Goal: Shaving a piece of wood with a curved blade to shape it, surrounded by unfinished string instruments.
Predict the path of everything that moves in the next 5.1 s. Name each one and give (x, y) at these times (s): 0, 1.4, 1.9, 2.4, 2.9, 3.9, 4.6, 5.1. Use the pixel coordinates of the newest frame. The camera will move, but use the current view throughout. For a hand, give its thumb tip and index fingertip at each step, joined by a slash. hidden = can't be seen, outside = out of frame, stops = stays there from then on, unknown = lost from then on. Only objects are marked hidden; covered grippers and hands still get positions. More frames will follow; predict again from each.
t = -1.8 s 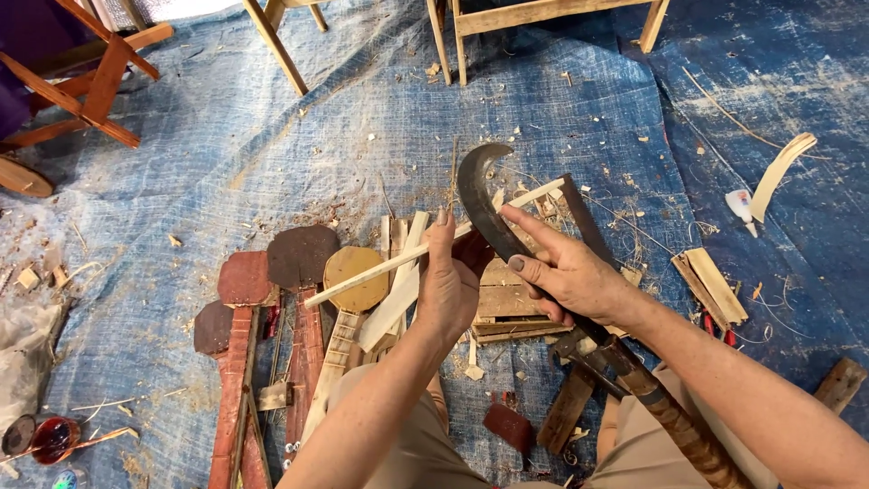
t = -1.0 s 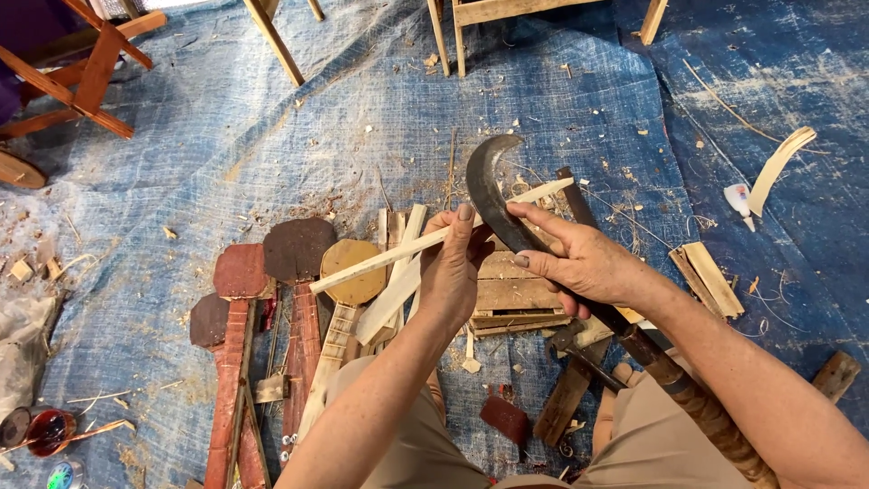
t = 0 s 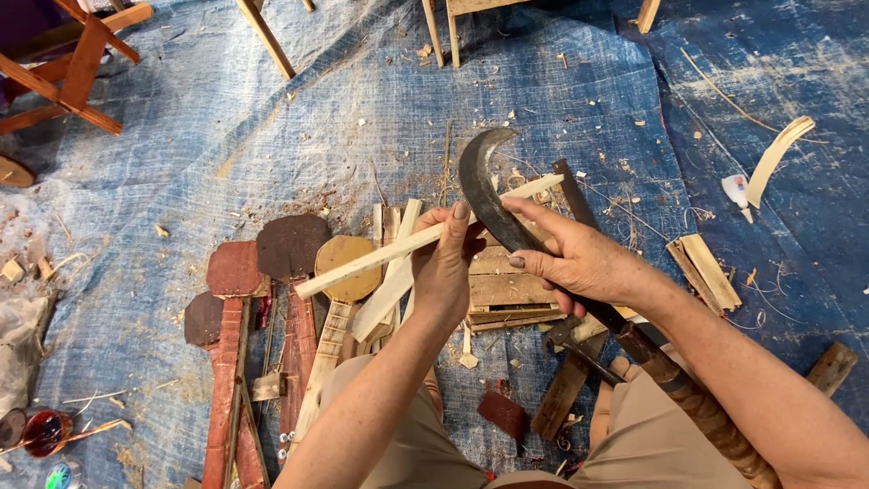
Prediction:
curved billhook knife with wooden handle: (599, 310) (606, 308) (640, 273) (595, 311) (599, 315) (604, 320) (628, 299) (600, 331)
pale flat wood slat with tapered end: (429, 235) (431, 245) (411, 226) (424, 231) (428, 234) (431, 239) (492, 282) (473, 277)
left hand: (460, 202)/(452, 213) (484, 211)/(454, 217) (430, 191)/(431, 212) (437, 205)/(435, 216) (449, 206)/(439, 218) (450, 207)/(441, 221) (485, 266)/(489, 212) (479, 229)/(483, 218)
right hand: (517, 256)/(512, 201) (527, 250)/(514, 202) (577, 188)/(574, 149) (520, 249)/(515, 188) (519, 266)/(508, 207) (519, 255)/(520, 193) (566, 213)/(550, 189) (531, 265)/(527, 233)

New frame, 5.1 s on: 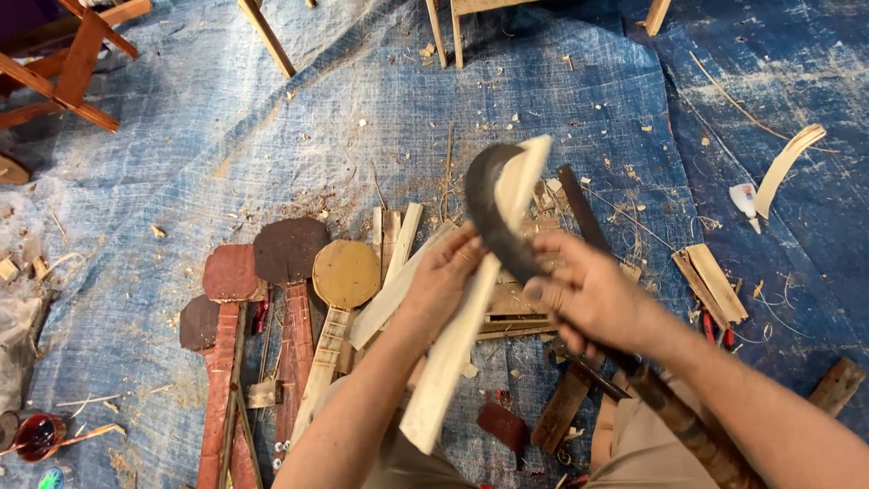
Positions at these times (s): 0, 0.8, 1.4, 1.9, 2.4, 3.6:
curved billhook knife with wooden handle: (608, 349) (609, 361) (651, 305) (665, 297) (653, 319) (607, 349)
pale flat wood slat with tapered end: (478, 289) (454, 293) (453, 306) (458, 302) (453, 288) (449, 280)
left hand: (485, 241)/(489, 228) (468, 256)/(475, 236) (478, 262)/(487, 245) (467, 261)/(485, 243) (465, 243)/(476, 223) (458, 245)/(472, 231)
right hand: (538, 280)/(533, 245) (531, 292)/(535, 294) (578, 222)/(583, 230) (599, 202)/(596, 212) (586, 231)/(589, 239) (550, 259)/(543, 260)

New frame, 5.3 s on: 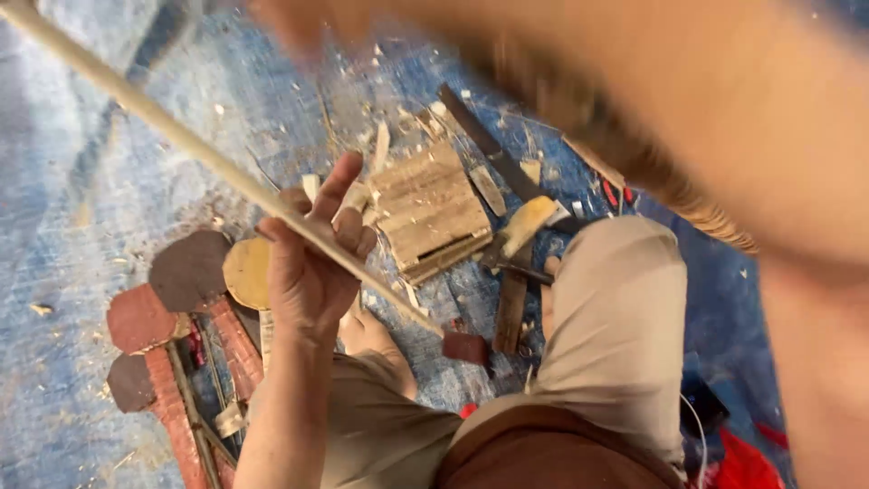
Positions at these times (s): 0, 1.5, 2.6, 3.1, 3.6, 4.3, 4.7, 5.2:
curved billhook knife with wooden handle: (543, 88) (449, 170) (408, 216) (411, 176) (412, 170) (422, 149) (424, 198) (418, 184)
pale flat wood slat with tapered end: (258, 194) (285, 235) (295, 241) (297, 248) (305, 242) (319, 250) (310, 246) (315, 239)
left hand: (265, 226)/(300, 208) (251, 191)/(280, 186) (267, 202)/(282, 176) (270, 205)/(285, 176) (281, 197)/(297, 173) (295, 196)/(320, 178) (286, 200)/(312, 194) (284, 192)/(304, 182)
right hand: (264, 19)/outside (383, 179)/(332, 115) (342, 228)/(308, 187) (354, 187)/(315, 146) (349, 170)/(321, 126) (363, 139)/(349, 117) (357, 210)/(325, 173) (364, 194)/(326, 154)

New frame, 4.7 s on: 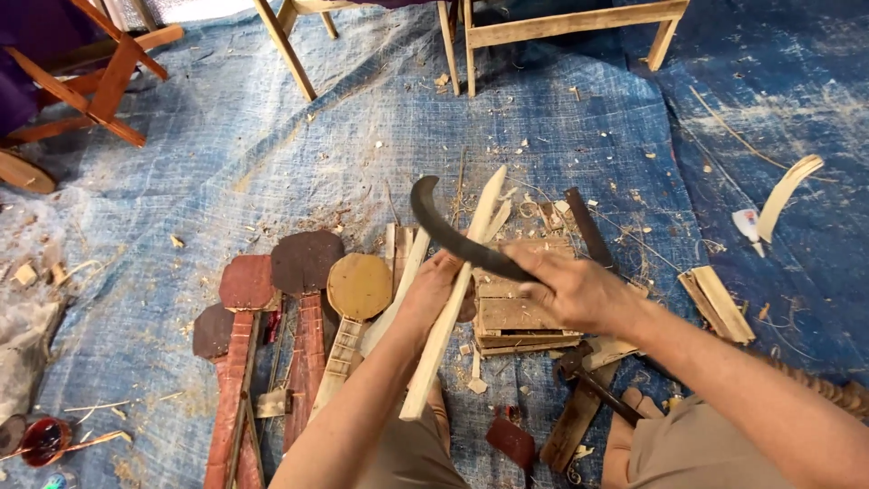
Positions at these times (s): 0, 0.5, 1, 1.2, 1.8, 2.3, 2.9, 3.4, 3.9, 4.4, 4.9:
curved billhook knife with wooden handle: (577, 292) (574, 278) (603, 242) (566, 287) (580, 279) (592, 259) (595, 268) (603, 261) (656, 229) (627, 250) (590, 283)
pale flat wood slat with tapered end: (458, 289) (466, 286) (462, 268) (464, 271) (468, 283) (472, 290) (477, 292) (480, 297) (482, 294) (438, 222) (451, 236)
left hand: (459, 246)/(475, 248) (467, 240)/(472, 237) (457, 231)/(462, 213) (453, 238)/(463, 224) (468, 243)/(471, 227) (479, 248)/(481, 227) (482, 252)/(482, 233) (484, 254)/(492, 240) (481, 260)/(498, 239) (460, 239)/(453, 225) (462, 238)/(461, 244)
right hand: (515, 278)/(497, 237) (523, 267)/(503, 223) (564, 213)/(553, 190) (519, 275)/(500, 237) (529, 284)/(513, 251) (538, 239)/(528, 209) (541, 249)/(528, 220) (547, 247)/(546, 215) (614, 180)/(610, 168) (593, 208)/(583, 191) (543, 266)/(526, 231)

